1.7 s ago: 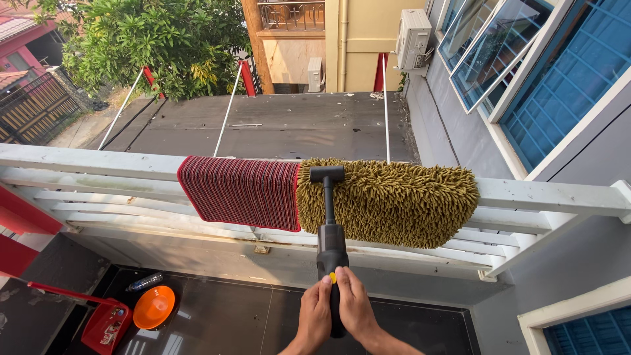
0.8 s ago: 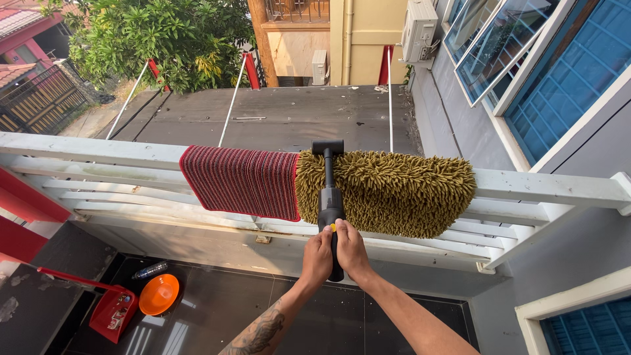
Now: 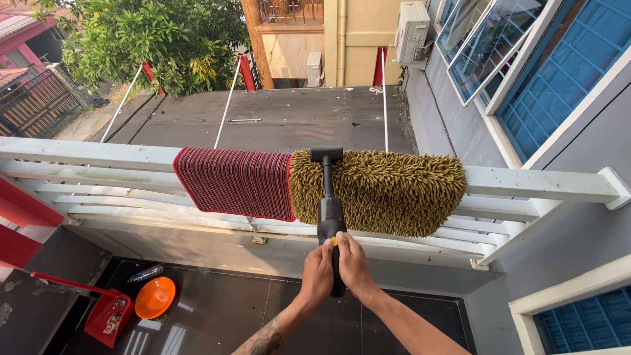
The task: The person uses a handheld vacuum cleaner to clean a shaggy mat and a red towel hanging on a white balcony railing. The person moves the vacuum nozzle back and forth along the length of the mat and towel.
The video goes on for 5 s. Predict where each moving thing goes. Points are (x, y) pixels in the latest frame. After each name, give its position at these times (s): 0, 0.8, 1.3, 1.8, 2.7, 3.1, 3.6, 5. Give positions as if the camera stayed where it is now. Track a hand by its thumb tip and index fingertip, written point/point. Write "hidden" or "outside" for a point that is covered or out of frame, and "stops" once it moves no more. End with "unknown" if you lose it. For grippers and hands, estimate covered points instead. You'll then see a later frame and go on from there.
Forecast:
black handheld vacuum cleaner: (330, 215) (340, 239) (341, 224) (344, 205) (351, 243) (351, 209) (357, 211) (362, 208)
left hand: (328, 239)/(334, 255) (334, 270)/(343, 286) (337, 252)/(344, 271) (341, 228)/(346, 245) (345, 273)/(353, 291) (346, 230)/(353, 250) (352, 234)/(357, 253) (359, 231)/(365, 249)
right hand: (343, 235)/(337, 246) (348, 262)/(343, 274) (351, 247)/(343, 255) (355, 223)/(348, 233) (359, 265)/(353, 279) (360, 224)/(351, 236) (367, 228)/(358, 239) (373, 225)/(364, 236)

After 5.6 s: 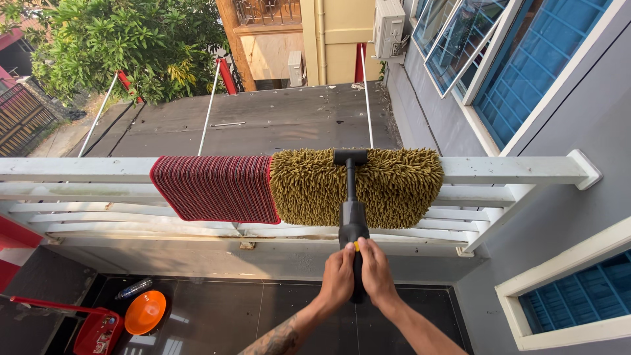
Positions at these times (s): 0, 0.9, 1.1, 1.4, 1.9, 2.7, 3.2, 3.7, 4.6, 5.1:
black handheld vacuum cleaner: (353, 220) (361, 210) (365, 238) (364, 209) (371, 234) (376, 210) (381, 239) (384, 232) (392, 232) (396, 237)
left hand: (349, 243)/(355, 261) (355, 229)/(362, 250) (360, 268)/(368, 289) (359, 232)/(363, 251) (365, 262)/(370, 282) (372, 230)/(374, 252) (376, 266)/(379, 288) (377, 259)/(379, 280) (385, 257)/(386, 277) (387, 265)/(389, 286)
right hand: (365, 240)/(354, 251) (369, 226)/(358, 239) (375, 264)/(366, 280) (372, 228)/(364, 240) (379, 259)/(372, 276) (385, 228)/(375, 241) (391, 262)/(381, 278) (393, 258)/(384, 275) (401, 257)/(389, 271) (404, 265)/(392, 279)

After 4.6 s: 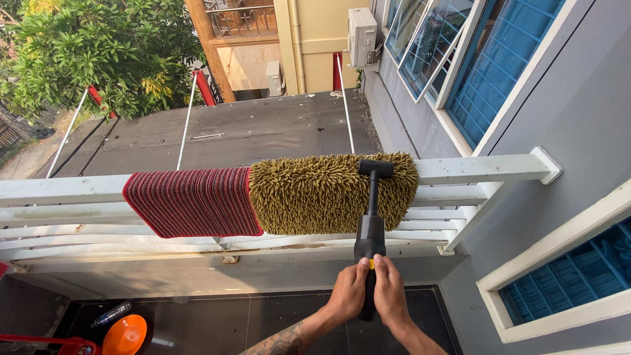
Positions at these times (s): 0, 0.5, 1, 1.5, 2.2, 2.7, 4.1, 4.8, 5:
black handheld vacuum cleaner: (371, 234) (374, 239) (378, 216) (383, 211) (386, 216) (390, 237) (395, 231) (397, 218) (394, 207)
left hand: (365, 259)/(367, 279) (367, 266)/(370, 287) (374, 236)/(375, 254) (377, 229)/(379, 248) (381, 239)/(383, 255) (384, 267)/(387, 285) (389, 256)/(389, 274) (391, 237)/(390, 257) (387, 223)/(392, 244)
right hand: (380, 257)/(370, 272) (383, 265)/(373, 279) (387, 235)/(377, 244) (391, 229)/(381, 239) (395, 237)/(384, 245) (400, 265)/(389, 277) (404, 255)/(393, 267) (406, 236)/(393, 244) (401, 219)/(389, 230)

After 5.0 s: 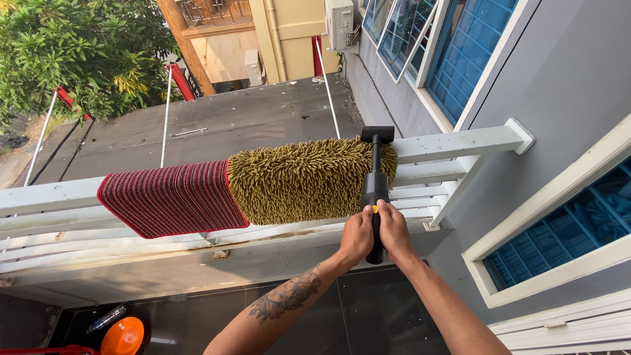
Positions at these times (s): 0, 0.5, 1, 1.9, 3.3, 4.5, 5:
black handheld vacuum cleaner: (375, 189) (374, 207) (369, 199) (366, 215) (361, 210) (352, 210) (352, 224)
left hand: (368, 206)/(375, 226) (373, 224)/(374, 247) (364, 217)/(368, 236) (362, 236)/(366, 258) (358, 232)/(364, 248) (350, 231)/(356, 249) (351, 247)/(359, 266)
right hand: (382, 201)/(371, 212) (388, 222)/(375, 229) (377, 212)/(367, 221) (378, 237)/(366, 241) (371, 230)/(362, 241) (362, 229)/(354, 239) (364, 242)/(354, 257)

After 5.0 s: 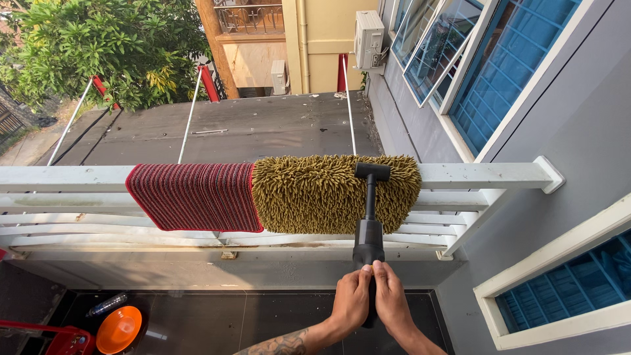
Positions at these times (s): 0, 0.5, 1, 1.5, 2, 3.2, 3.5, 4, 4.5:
black handheld vacuum cleaner: (369, 239) (365, 232) (366, 213) (363, 209) (362, 216) (357, 221) (355, 224) (353, 215) (348, 212)
left hand: (366, 263)/(371, 282) (362, 258)/(366, 277) (361, 234)/(365, 257) (362, 228)/(366, 250) (358, 233)/(362, 256) (353, 241)/(357, 262) (350, 246)/(355, 268) (348, 235)/(353, 257) (344, 234)/(349, 254)
right hand: (379, 259)/(367, 272) (374, 256)/(367, 268) (372, 232)/(365, 246) (372, 225)/(362, 236) (370, 232)/(360, 243) (363, 238)/(355, 251) (363, 241)/(353, 254) (359, 230)/(350, 243) (354, 227)/(347, 239)

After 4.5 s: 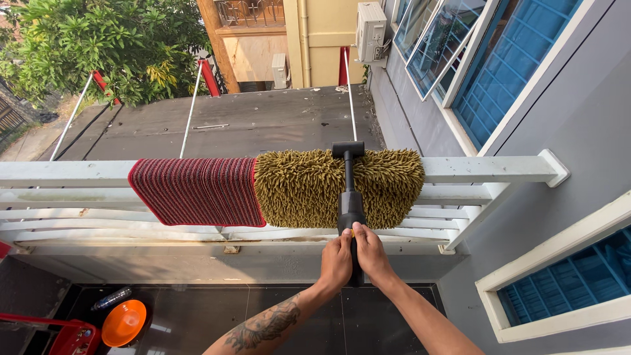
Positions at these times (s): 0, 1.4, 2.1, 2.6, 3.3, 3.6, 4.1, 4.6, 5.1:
black handheld vacuum cleaner: (351, 208) (341, 231) (342, 240) (338, 231) (334, 231) (330, 204) (326, 204) (328, 215) (325, 226)
left hand: (347, 229)/(352, 250) (338, 259)/(347, 278) (336, 267)/(348, 289) (333, 256)/(344, 276) (329, 258)/(339, 279) (327, 226)/(334, 250) (325, 226)/(332, 249) (324, 238)/(334, 259) (323, 254)/(334, 267)
right hand: (357, 222)/(350, 235) (351, 253)/(344, 269) (349, 258)/(339, 275) (346, 248)/(335, 262) (341, 250)/(331, 261) (336, 219)/(328, 233) (335, 217)/(325, 231) (339, 235)/(329, 246) (337, 246)/(326, 257)

